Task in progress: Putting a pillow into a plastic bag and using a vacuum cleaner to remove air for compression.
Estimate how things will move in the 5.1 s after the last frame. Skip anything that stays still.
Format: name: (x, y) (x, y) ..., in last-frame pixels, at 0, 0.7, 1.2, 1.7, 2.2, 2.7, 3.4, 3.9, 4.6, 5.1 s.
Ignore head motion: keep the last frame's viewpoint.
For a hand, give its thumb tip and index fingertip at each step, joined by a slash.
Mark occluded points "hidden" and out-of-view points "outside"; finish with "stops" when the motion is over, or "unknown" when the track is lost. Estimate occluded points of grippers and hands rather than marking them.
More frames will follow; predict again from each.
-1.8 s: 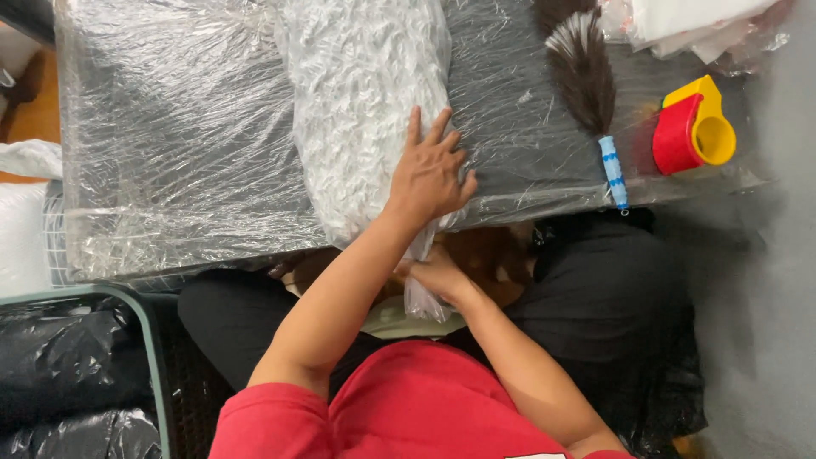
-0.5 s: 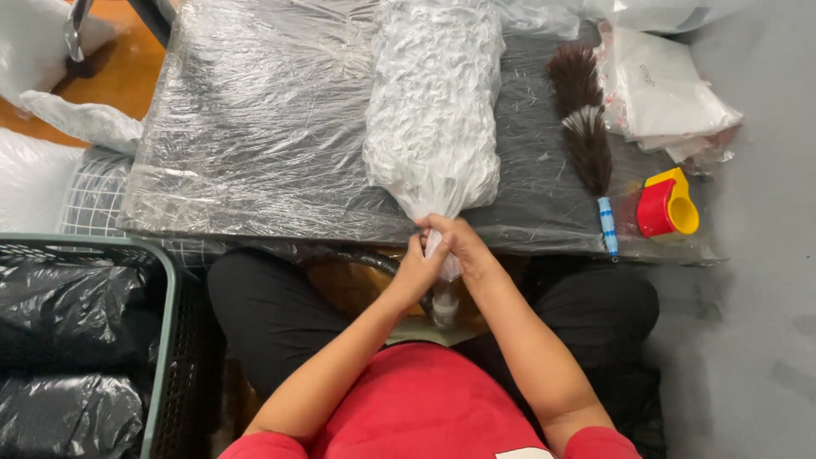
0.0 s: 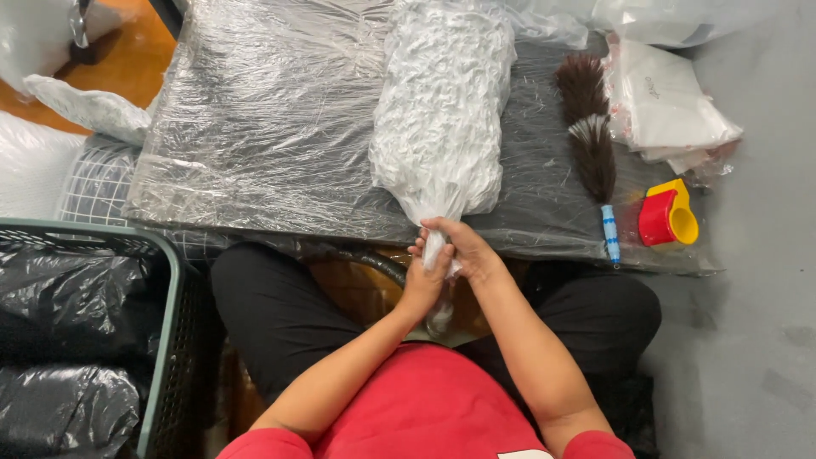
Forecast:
white pillow in clear plastic bag: (442, 105) (445, 102) (444, 102) (444, 97) (439, 94) (436, 93) (432, 93) (429, 93) (440, 91) (445, 96)
gray vacuum hose nozzle: (439, 273) (438, 271) (434, 269) (430, 263) (431, 260) (431, 258) (431, 261) (430, 268) (386, 259) (365, 258)
left hand: (457, 246)/(443, 249) (452, 252)/(454, 275) (463, 265)/(438, 254) (449, 268)/(424, 249) (448, 275)/(416, 242) (448, 280)/(416, 244) (446, 284)/(418, 249) (444, 295)/(417, 258) (409, 284)/(397, 268) (389, 282)/(383, 281)
right hand: (425, 219)/(426, 233) (432, 206)/(432, 215) (430, 193)/(431, 204) (427, 191)/(428, 197) (429, 180)/(426, 188) (430, 176)/(426, 185) (432, 173)/(429, 186) (442, 182)/(431, 179) (449, 187)/(472, 186) (472, 210)/(486, 205)

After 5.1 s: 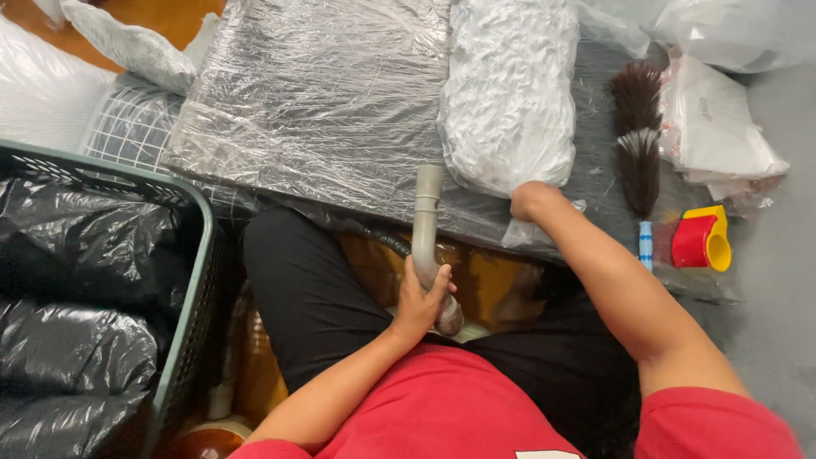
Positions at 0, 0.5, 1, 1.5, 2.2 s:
white pillow in clear plastic bag: (511, 87) (521, 92) (526, 97) (522, 97) (519, 99)
gray vacuum hose nozzle: (425, 240) (439, 267) (435, 280) (446, 257) (459, 251)
left hand: (447, 268)/(438, 265) (462, 300)/(441, 298) (469, 312)/(454, 306) (469, 261)/(457, 271) (471, 253)/(467, 259)
right hand: (515, 208)/(527, 205) (566, 178)/(555, 177) (538, 196)/(538, 197) (536, 195)/(536, 197) (531, 194)/(534, 197)

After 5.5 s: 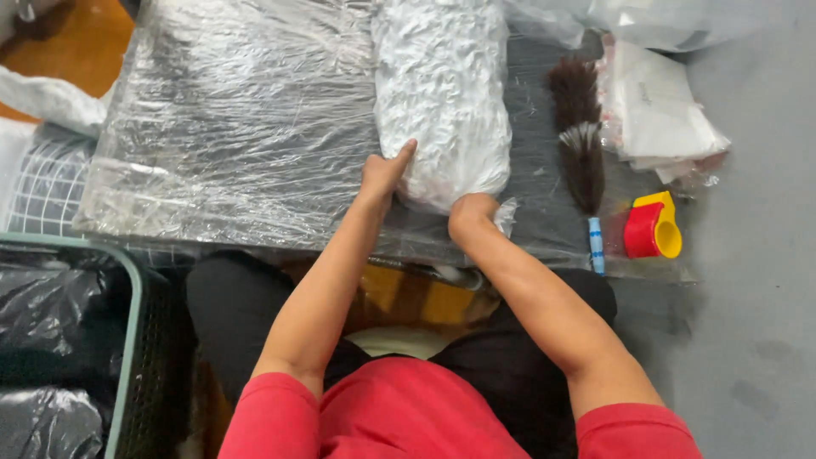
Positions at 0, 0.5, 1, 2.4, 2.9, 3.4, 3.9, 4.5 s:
white pillow in clear plastic bag: (442, 97) (469, 66) (450, 131) (454, 150) (488, 101) (454, 126) (446, 153) (454, 149)
left hand: (425, 141)/(392, 161) (513, 145)/(471, 112) (490, 243)/(520, 210) (442, 206)/(405, 196) (550, 189)/(548, 123) (505, 238)/(512, 197) (460, 245)/(457, 246) (460, 260)/(456, 267)
right hand: (463, 207)/(468, 207) (452, 226)/(456, 224) (437, 269)/(444, 250) (459, 271)/(459, 278) (479, 219)/(467, 224) (461, 257)/(454, 265) (467, 269)/(477, 271) (472, 270)/(473, 272)

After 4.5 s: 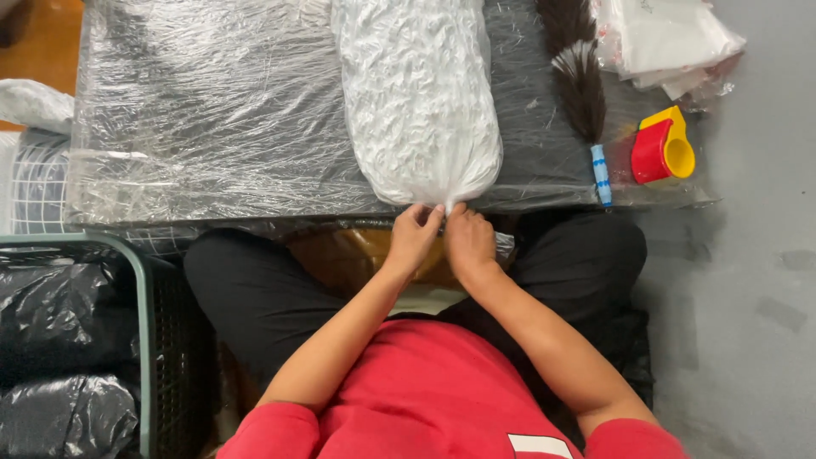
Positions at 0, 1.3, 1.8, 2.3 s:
white pillow in clear plastic bag: (418, 89) (413, 88) (431, 95) (435, 117)
right hand: (458, 218)/(460, 220) (457, 246)/(455, 224) (490, 282)/(489, 261) outside

